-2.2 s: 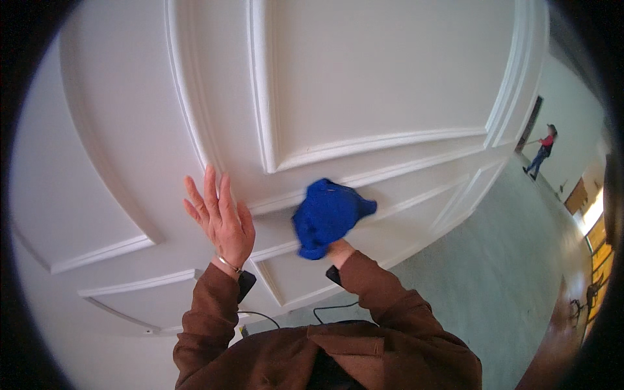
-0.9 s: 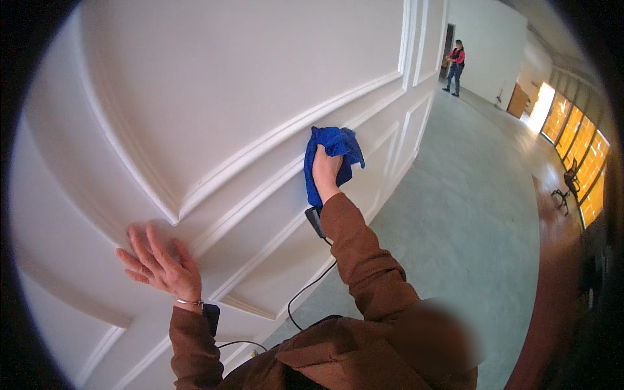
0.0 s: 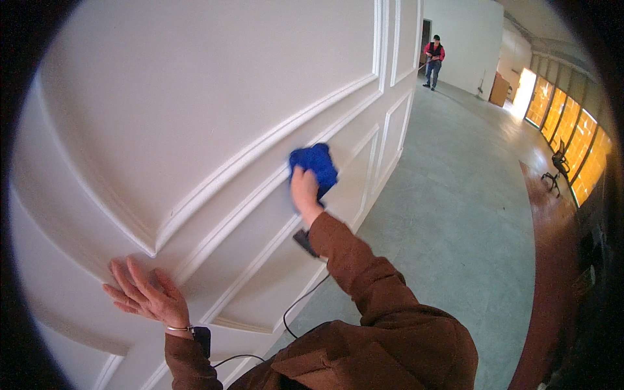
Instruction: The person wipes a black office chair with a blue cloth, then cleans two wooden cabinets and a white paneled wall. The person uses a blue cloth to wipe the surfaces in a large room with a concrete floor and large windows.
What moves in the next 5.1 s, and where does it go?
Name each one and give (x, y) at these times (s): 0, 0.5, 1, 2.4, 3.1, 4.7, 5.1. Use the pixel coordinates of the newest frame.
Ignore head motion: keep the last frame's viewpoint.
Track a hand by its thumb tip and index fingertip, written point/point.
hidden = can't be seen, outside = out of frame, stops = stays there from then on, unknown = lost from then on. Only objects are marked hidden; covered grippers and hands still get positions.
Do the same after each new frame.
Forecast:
blue cleaning cloth: (314, 169) (326, 153) (306, 175) (209, 285) (306, 239) (241, 298) (226, 322)
left hand: (151, 269)/(128, 256) (150, 269)/(126, 256) (150, 269)/(126, 256) (181, 309)/(148, 288) (172, 267)/(159, 250) (167, 337)/(158, 326) (173, 335)/(169, 326)
right hand: (294, 165)/(292, 176) (310, 142)/(311, 153) (290, 161)/(291, 171) (194, 284)/(196, 277) (293, 236)/(293, 229) (223, 312)/(231, 296) (219, 328)/(218, 316)

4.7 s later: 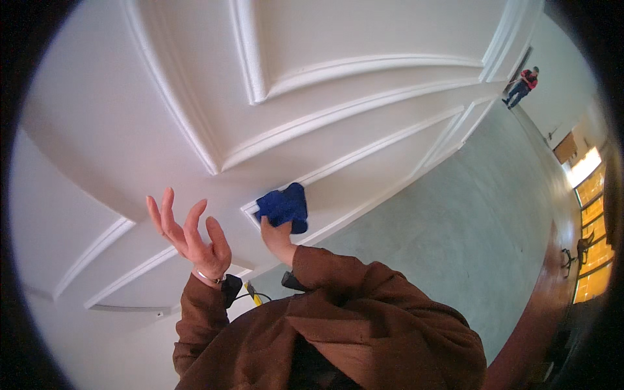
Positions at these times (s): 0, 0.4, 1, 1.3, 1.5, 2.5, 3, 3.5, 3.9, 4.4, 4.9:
blue cleaning cloth: (284, 207) (262, 224) (342, 135) (393, 117) (431, 101) (429, 105) (445, 99) (439, 100) (460, 93) (570, 117) (511, 207)
left hand: (207, 215)/(206, 197) (213, 216)/(216, 203) (235, 130)/(228, 102) (227, 132)/(221, 104) (227, 132)/(220, 106) (225, 125)/(214, 104) (217, 123)/(202, 109) (314, 141)/(310, 118) (375, 108)/(379, 93) unknown
right hand: (259, 214)/(273, 201) (252, 228)/(255, 216) (344, 122)/(343, 117) (399, 98)/(406, 100) (423, 90)/(431, 97) (425, 93)/(426, 95) (436, 88)/(437, 93) (434, 87)/(437, 91) (457, 83)/(460, 86) (576, 113)/(576, 114) (519, 200)/(516, 203)

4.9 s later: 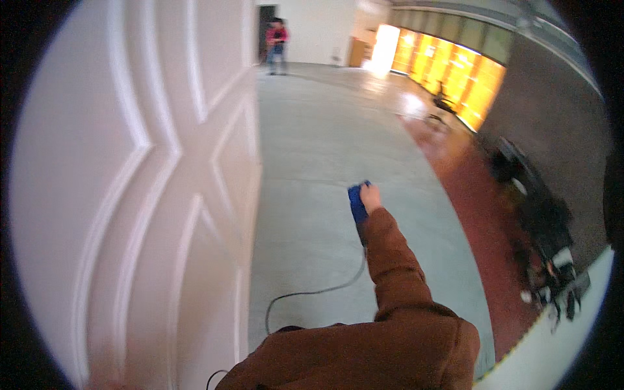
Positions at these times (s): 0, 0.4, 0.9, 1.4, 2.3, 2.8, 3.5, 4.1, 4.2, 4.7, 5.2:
blue cleaning cloth: (358, 200) (218, 168) (159, 224) (128, 191) (140, 201) (134, 197) (95, 318) hidden hidden outside (154, 352)
right hand: (360, 185)/(359, 189) (223, 152)/(225, 149) (164, 230)/(161, 208) (123, 225)/(118, 201) (135, 215)/(146, 208) (130, 218)/(136, 211) (120, 341)/(107, 338) unknown

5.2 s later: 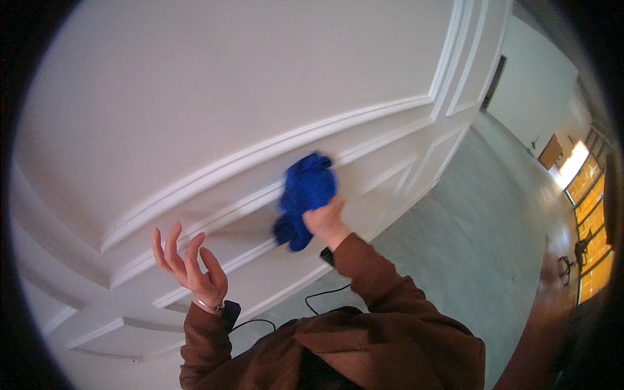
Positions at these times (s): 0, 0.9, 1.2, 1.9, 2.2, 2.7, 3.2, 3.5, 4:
blue cleaning cloth: (307, 194) (427, 137) (381, 157) (362, 174) (409, 174) (366, 205) (351, 207) (388, 190) (331, 230)
left hand: (195, 250)/(200, 235) (246, 199)/(251, 182) (241, 200)/(244, 181) (235, 200)/(233, 187) (229, 205)/(229, 191) (233, 204)/(231, 192) (241, 199)/(239, 188) (243, 197)/(242, 187) (246, 191)/(246, 182)
right hand: (300, 198)/(303, 181) (430, 122)/(436, 126) (378, 152)/(385, 146) (361, 168)/(363, 167) (409, 159)/(417, 166) (369, 190)/(378, 192) (343, 208)/(353, 202) (387, 176)/(394, 180) (325, 228)/(333, 217)

